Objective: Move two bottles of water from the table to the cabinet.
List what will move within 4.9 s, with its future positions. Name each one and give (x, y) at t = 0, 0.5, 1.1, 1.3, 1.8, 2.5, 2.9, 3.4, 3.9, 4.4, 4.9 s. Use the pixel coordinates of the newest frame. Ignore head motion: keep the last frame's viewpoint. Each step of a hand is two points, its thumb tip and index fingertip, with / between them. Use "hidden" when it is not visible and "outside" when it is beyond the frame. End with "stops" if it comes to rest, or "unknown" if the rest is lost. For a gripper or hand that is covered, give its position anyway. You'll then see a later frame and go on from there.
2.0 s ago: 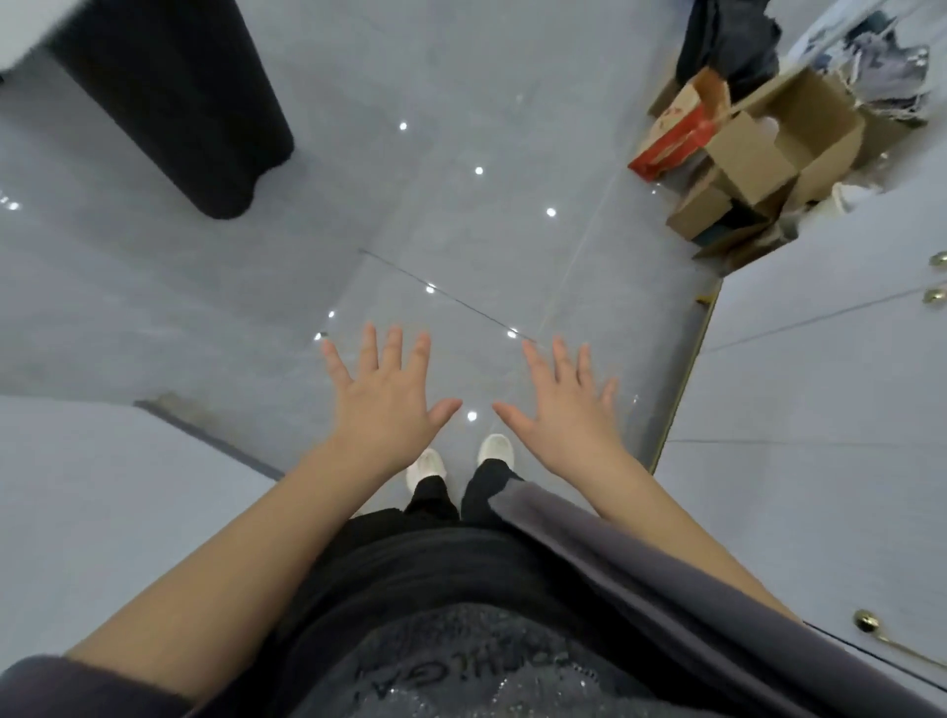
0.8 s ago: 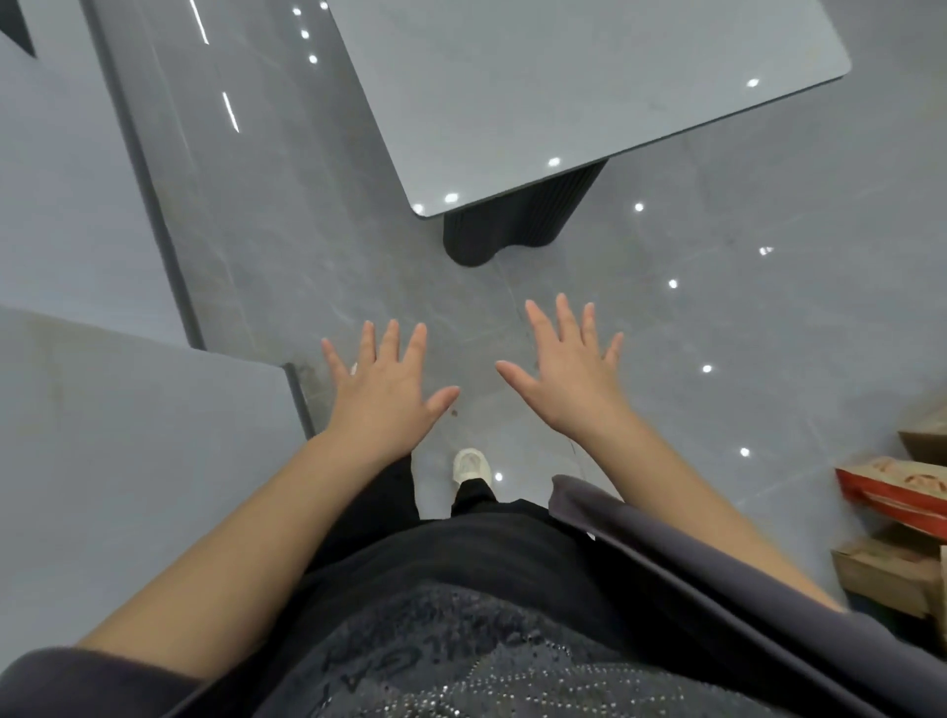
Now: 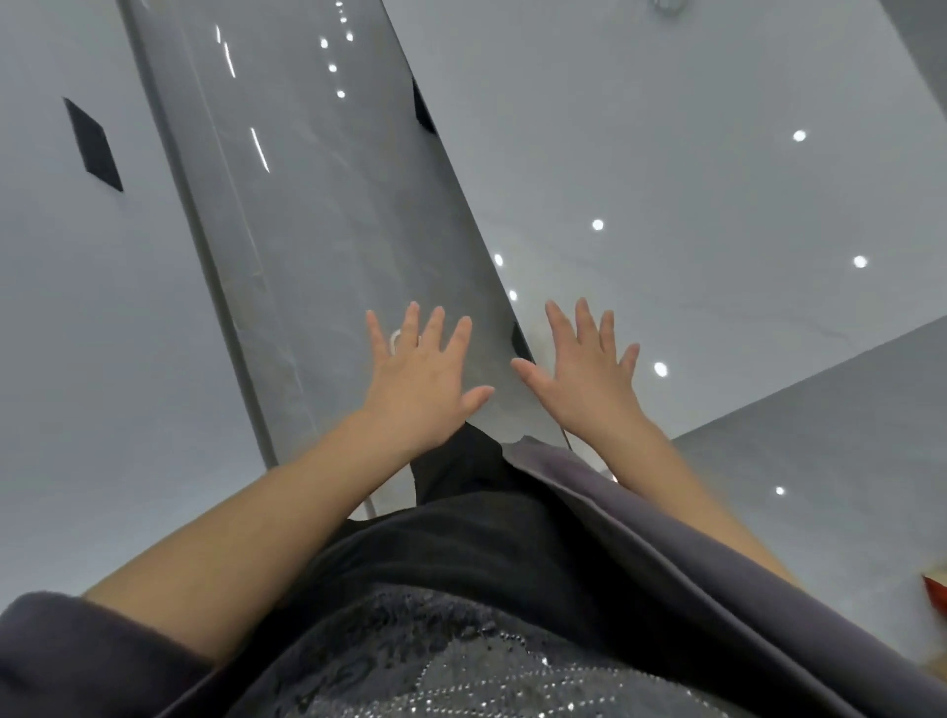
white-capped water bottle with dark green label: hidden outside outside outside outside (595, 20) (560, 59) (362, 264) (50, 529) hidden hidden
red-capped water bottle with red label: hidden outside outside outside outside outside (586, 20) (431, 201) (352, 415) hidden hidden
left hand: (491, 377)/(464, 307) (438, 147)/(423, 94) outside outside outside outside (542, 17)/(574, 11) (377, 198)/(413, 197) (239, 358)/(313, 374) unknown
right hand: (518, 354)/(555, 298) (471, 145)/(508, 110) outside outside outside (557, 26)/(562, 32) (525, 46)/(551, 83) (352, 227)/(367, 265) (186, 409)/(151, 505) unknown

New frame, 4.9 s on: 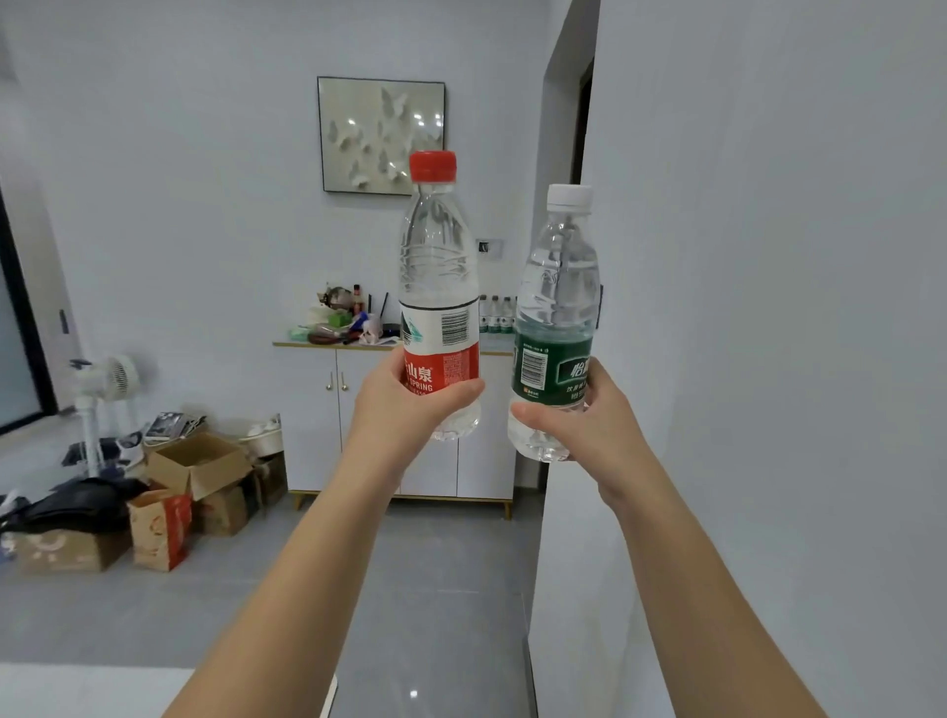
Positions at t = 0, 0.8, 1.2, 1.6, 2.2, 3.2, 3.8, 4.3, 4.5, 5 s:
white-capped water bottle with dark green label: (556, 323) (510, 303) (504, 292) (490, 289) (478, 288) (514, 298) (515, 314) stops
red-capped water bottle with red label: (440, 293) (453, 293) (455, 284) (443, 289) (443, 283) (486, 295) (497, 313) (502, 313) stops
left hand: (484, 385)/(451, 348) (472, 343)/(454, 324) (473, 325)/(458, 311) (461, 322)/(449, 313) (455, 311)/(446, 303) (493, 319)/(485, 313) (502, 335)/(497, 332) (507, 336)/(500, 331) stops
right hand: (512, 410)/(543, 360) (486, 348)/(512, 321) (485, 330)/(505, 308) (476, 322)/(492, 304) (466, 314)/(482, 301) (505, 320)/(516, 310) (509, 336)/(518, 328) stops

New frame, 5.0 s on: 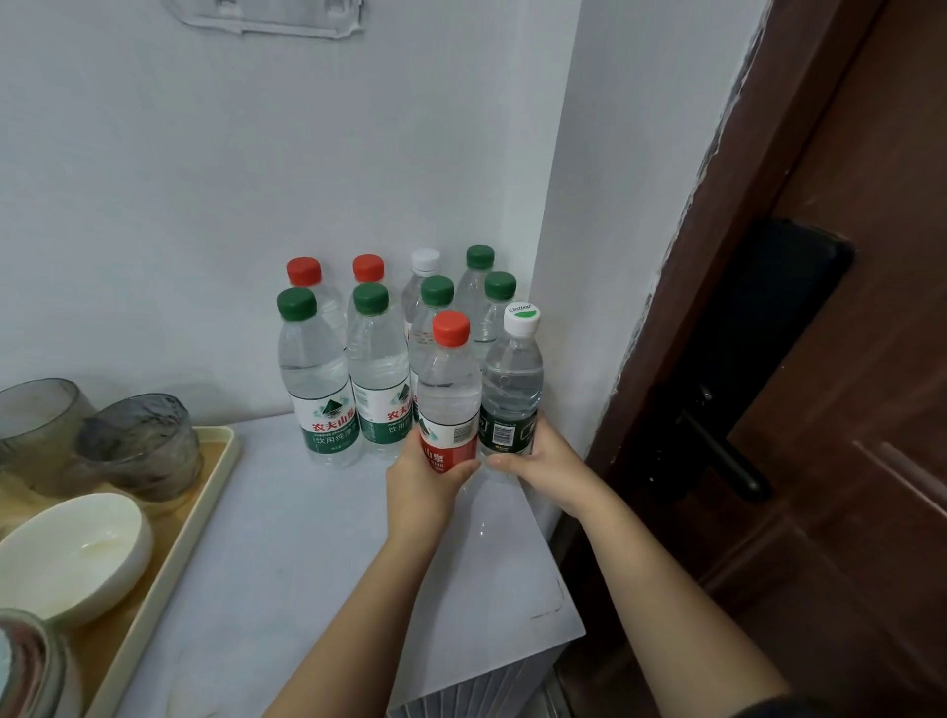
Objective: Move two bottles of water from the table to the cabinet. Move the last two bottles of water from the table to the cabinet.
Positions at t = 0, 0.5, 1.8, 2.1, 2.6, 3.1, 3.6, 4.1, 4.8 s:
white-capped water bottle with dark green label: (511, 388) (509, 388) (503, 521) hidden hidden hidden hidden hidden hidden
red-capped water bottle with red label: (448, 395) (444, 396) (447, 509) hidden hidden hidden hidden hidden hidden
left hand: (476, 462)/(447, 428) (473, 463)/(442, 432) outside outside unknown
right hand: (482, 465)/(497, 409) (488, 470)/(499, 415) outside outside unknown

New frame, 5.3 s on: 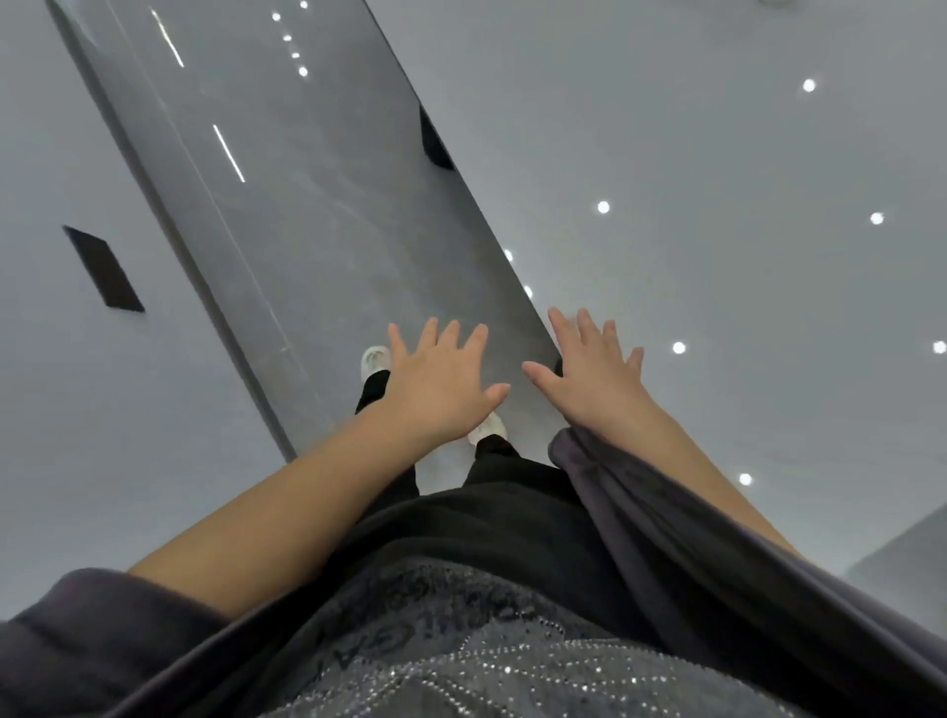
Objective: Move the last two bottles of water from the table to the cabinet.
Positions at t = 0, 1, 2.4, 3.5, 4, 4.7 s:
green-capped water bottle with green and white label: hidden outside outside (533, 677) outside hidden
red-capped water bottle with red label: hidden outside (707, 10) outside outside hidden
left hand: (506, 376)/(480, 313) outside (615, 57)/(647, 45) (480, 609)/(519, 620) outside unknown
right hand: (527, 358)/(555, 304) (649, 27)/(709, 37) (627, 69)/(657, 103) (461, 605)/(458, 641) outside unknown

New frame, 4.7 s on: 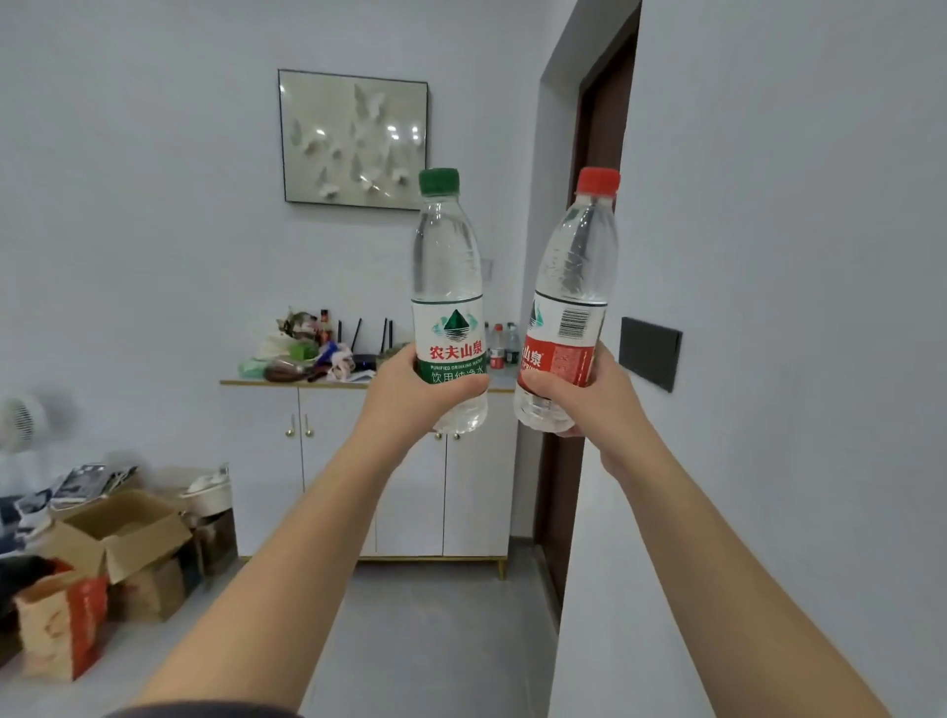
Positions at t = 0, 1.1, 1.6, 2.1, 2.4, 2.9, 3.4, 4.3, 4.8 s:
green-capped water bottle with green and white label: (448, 301) (452, 286) (460, 282) (445, 286) (447, 290) (467, 309) (471, 330) stops
red-capped water bottle with red label: (571, 301) (527, 302) (512, 294) (487, 297) (484, 302) (491, 324) (485, 346) stops
left hand: (487, 382)/(461, 352) (476, 346)/(455, 324) (474, 325)/(458, 312) (459, 321)/(448, 312) (459, 325)/(450, 317) (474, 343)/(466, 337) (474, 369)/(467, 365) stops
right hand: (519, 374)/(553, 333) (497, 350)/(522, 326) (489, 328)/(506, 311) (472, 323)/(487, 311) (472, 326)/(486, 316) (480, 346)/(492, 338) (478, 370)/(486, 366) (480, 370)/(488, 367) (486, 368)/(495, 367)

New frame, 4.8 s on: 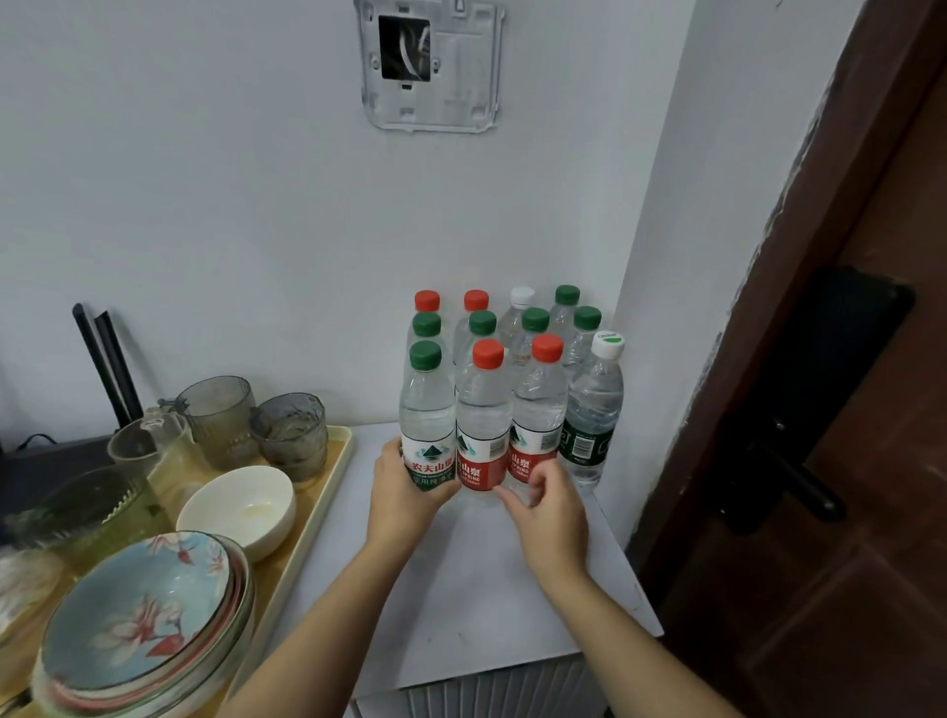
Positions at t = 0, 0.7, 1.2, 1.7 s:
left hand: (463, 484)/(419, 442) (493, 471)/(426, 418) (488, 318)/(443, 267) (501, 319)/(497, 299)
right hand: (496, 490)/(531, 492) (514, 471)/(612, 429) (540, 349)/(585, 286) (514, 321)/(519, 295)

